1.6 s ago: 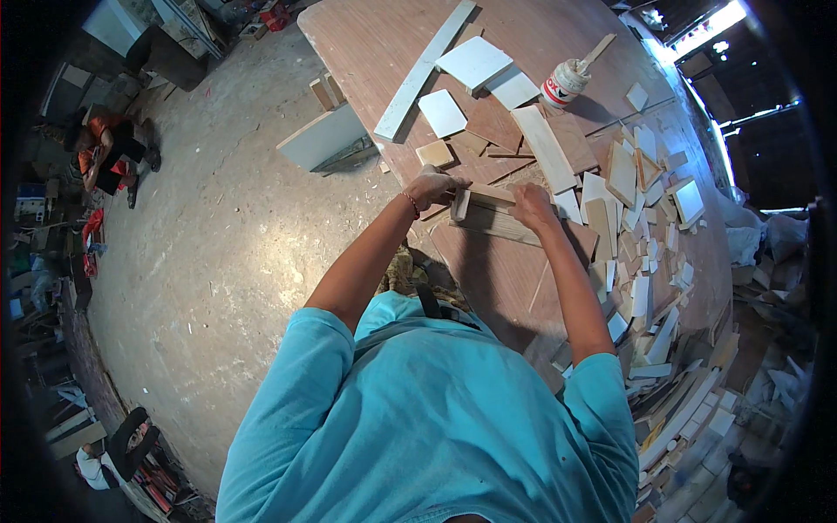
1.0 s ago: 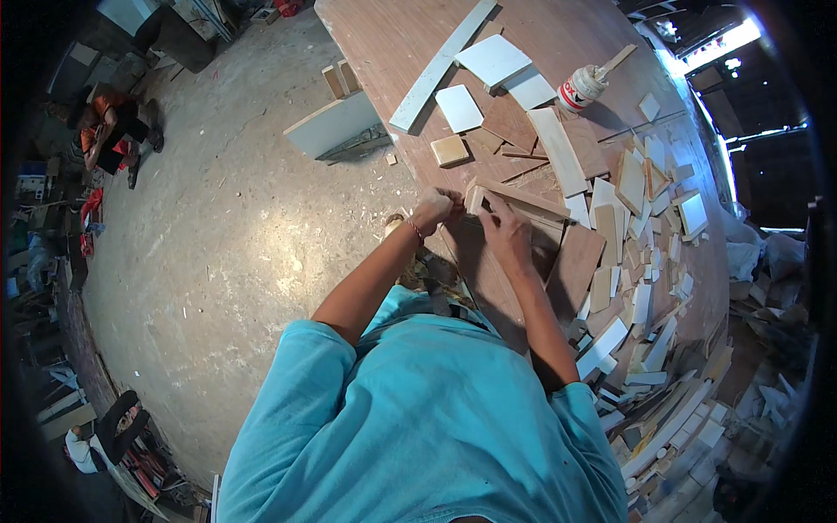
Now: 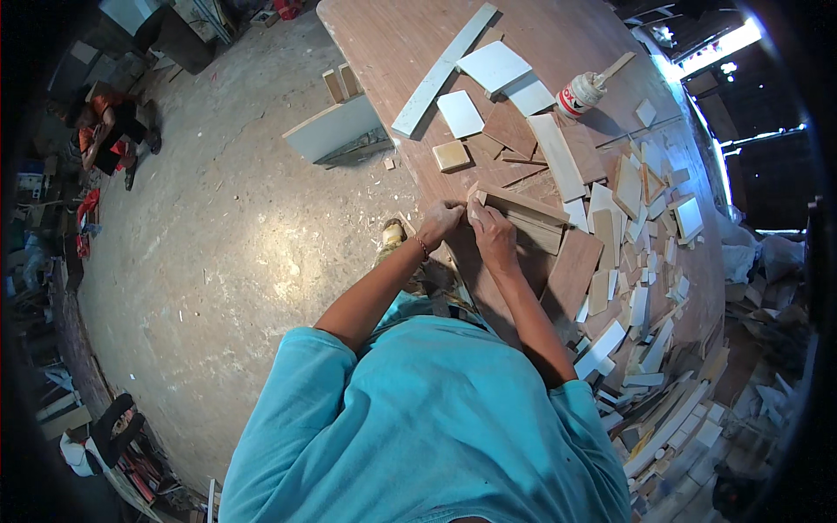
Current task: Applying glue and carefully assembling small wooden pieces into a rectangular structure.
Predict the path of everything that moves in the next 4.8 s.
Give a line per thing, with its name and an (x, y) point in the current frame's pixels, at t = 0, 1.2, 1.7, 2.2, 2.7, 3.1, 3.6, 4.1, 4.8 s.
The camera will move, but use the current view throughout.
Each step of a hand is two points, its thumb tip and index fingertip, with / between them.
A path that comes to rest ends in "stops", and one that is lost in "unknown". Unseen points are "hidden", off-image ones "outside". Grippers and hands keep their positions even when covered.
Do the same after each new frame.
small square wooden block with a pale face: (451, 156) (451, 156) (451, 156) (451, 156) (460, 153) (520, 154) (551, 267) (491, 259) (533, 255)
left hand: (464, 208)/(469, 209) (479, 186)/(479, 183) (478, 187)/(468, 184) (462, 177)/(455, 174) (446, 168)/(447, 139) (510, 171)/(497, 133) (525, 239)/(541, 258) (473, 230)/(498, 251) (513, 273)/(529, 231)
right hand: (476, 221)/(477, 200) (477, 221)/(475, 204) (481, 222)/(491, 206) (497, 214)/(499, 210) (491, 222)/(494, 219) (501, 231)/(509, 225) (538, 265)/(540, 257) (531, 264)/(518, 248) (530, 278)/(548, 250)

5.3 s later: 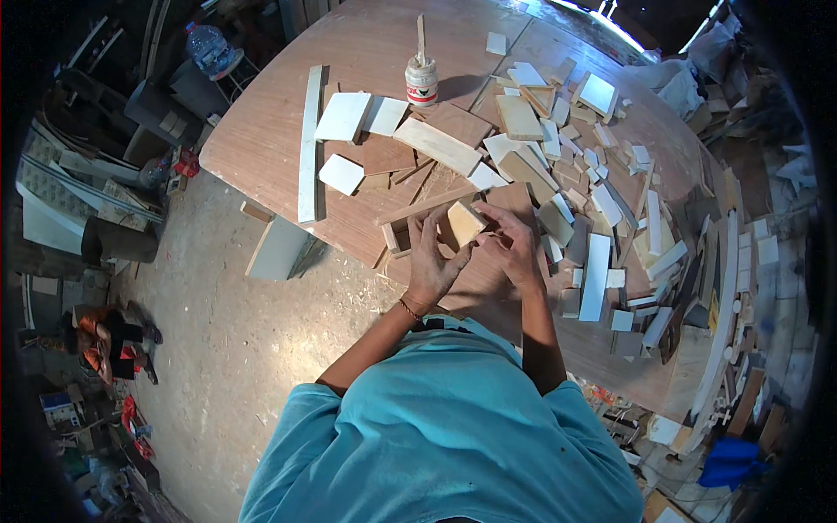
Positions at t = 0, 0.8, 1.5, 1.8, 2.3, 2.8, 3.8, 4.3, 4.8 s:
small square wooden block with a pale face: (463, 224) (459, 201) (404, 106) (399, 97) (415, 86) (448, 116) (473, 126) (468, 123) (453, 118)
wooden glue spreader stick: (421, 38) (421, 38) (421, 38) (414, 31) (506, 40) (516, 108) (543, 117) (548, 106) (540, 111)
left hand: (467, 246)/(443, 209) (475, 226)/(420, 175) (426, 137)/(369, 110) (422, 119)/(371, 94) (435, 121)/(377, 89) (466, 147)/(391, 101) (481, 160)/(414, 103) (476, 155)/(412, 107) (460, 146)/(398, 104)
right hand: (480, 238)/(479, 207) (487, 219)/(472, 212) (411, 64)/(440, 53) (415, 49)/(425, 50) (541, 53)/(530, 61) (550, 109)/(534, 115) (572, 124)/(557, 122) (585, 135)/(562, 118) (562, 136)/(550, 130)

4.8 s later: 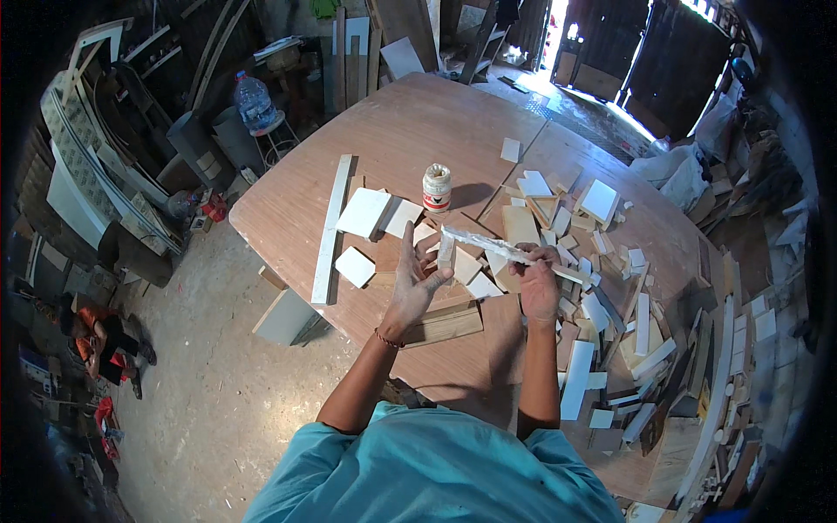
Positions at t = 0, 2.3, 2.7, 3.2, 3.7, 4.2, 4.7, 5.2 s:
small square wooden block with a pale face: (446, 251) (459, 265) (464, 261) (469, 264) (466, 262) (467, 266) (465, 268) (475, 264)
wooden glue spreader stick: (513, 254) (516, 262) (527, 260) (517, 257) (503, 275) (506, 251) (500, 252) (510, 242)
left hand: (453, 269)/(408, 224) (466, 280)/(417, 226) (467, 283)/(423, 229) (471, 288)/(435, 235) (467, 283)/(435, 238) (469, 288)/(431, 235) (469, 282)/(432, 237) (472, 282)/(441, 239)
right hand: (541, 264)/(532, 258) (548, 264)/(535, 262) (560, 265)/(547, 261) (548, 261)/(531, 258) (535, 274)/(521, 272) (532, 254)/(519, 254) (520, 262)/(515, 260) (530, 256)/(519, 254)

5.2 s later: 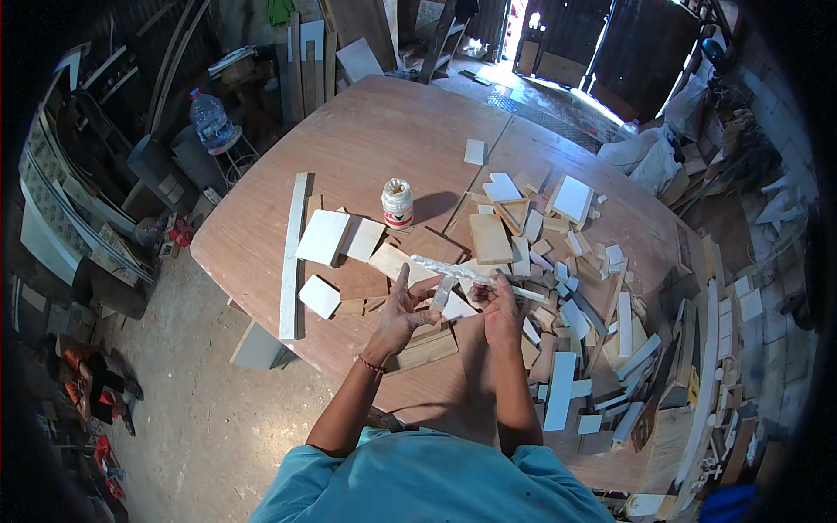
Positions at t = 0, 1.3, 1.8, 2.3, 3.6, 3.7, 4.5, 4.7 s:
small square wooden block with a pale face: (442, 293) (434, 288) (435, 291) (433, 283) (413, 237) (407, 232) (379, 253) (389, 261)
wooden glue spreader stick: (477, 277) (470, 273) (450, 287) (450, 300) (444, 195) (431, 185) (393, 181) (388, 181)
left hand: (440, 316)/(404, 267) (430, 309)/(401, 263) (433, 310)/(405, 263) (429, 305)/(400, 265) (413, 247)/(385, 231) (409, 242)/(381, 227) (364, 264)/(378, 251) (375, 276)/(373, 253)
right hand: (501, 279)/(490, 278) (496, 276)/(488, 273) (482, 291)/(476, 286) (484, 298)/(479, 295) (446, 197)/(449, 195) (431, 185)/(437, 183) (402, 192)/(419, 193) (412, 223)/(414, 234)

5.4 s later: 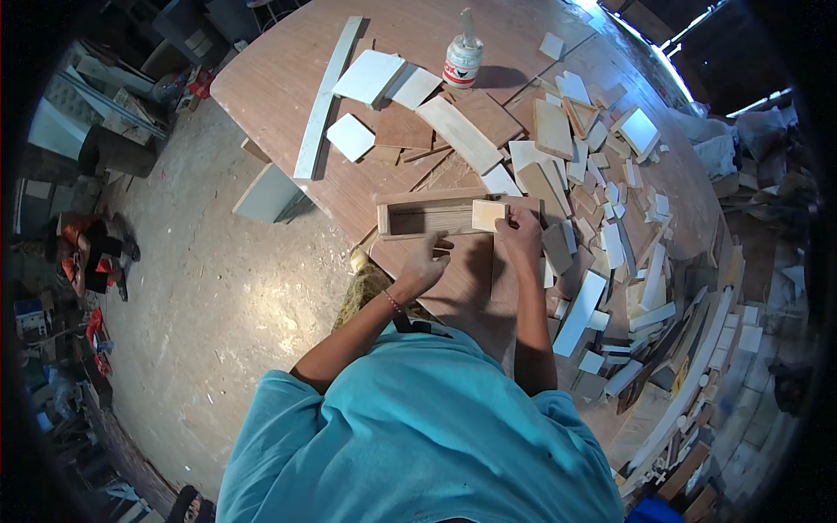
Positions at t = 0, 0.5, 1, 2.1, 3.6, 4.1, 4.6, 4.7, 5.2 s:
left hand: (445, 253)/(441, 227) (439, 261)/(439, 241) (463, 237)/(466, 213) (447, 254)/(451, 236) (447, 221)/(456, 211) (406, 143)/(410, 133) (389, 216)/(363, 200) (388, 216)/(366, 204) (383, 221)/(370, 211)
right hand: (501, 219)/(507, 215) (487, 225)/(498, 218) (482, 230)/(482, 215) (488, 227)/(497, 216) (482, 221)/(491, 210) (481, 223)/(491, 212) (480, 227)/(492, 216) stops

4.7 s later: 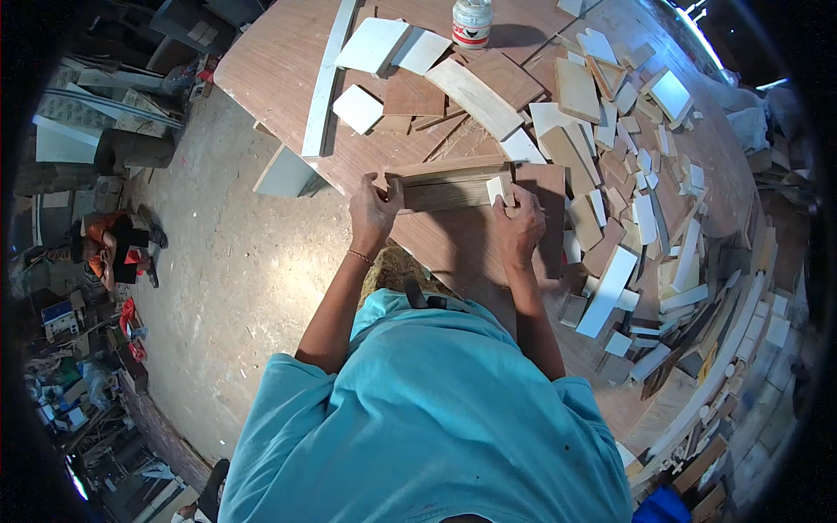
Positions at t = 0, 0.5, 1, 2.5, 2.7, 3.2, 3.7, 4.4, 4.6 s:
small square wooden block with a pale face: (500, 190) (501, 191) (502, 193) (476, 198) stops
small plain wooden block: (394, 191) (392, 192) (395, 203) (413, 117) (419, 89) (422, 74) (432, 80) (429, 122) (440, 129)
wooden glue spreader stick: outside outside outside outside outside outside (506, 74) (493, 141) (522, 131)
left hand: (401, 189)/(377, 177) (396, 194)/(382, 185) (395, 217)/(384, 205) (408, 138)/(398, 125) (411, 111)/(400, 98) (420, 86)/(403, 73) (436, 98)/(422, 93) (430, 147)/(415, 136) (438, 156)/(423, 145)
right hand: (501, 199)/(513, 187) (504, 199)/(516, 189) (510, 198)/(521, 191) (489, 59)/(512, 56) outside outside (567, 98)/(553, 87) (549, 151)/(537, 138) (557, 146)/(547, 131)

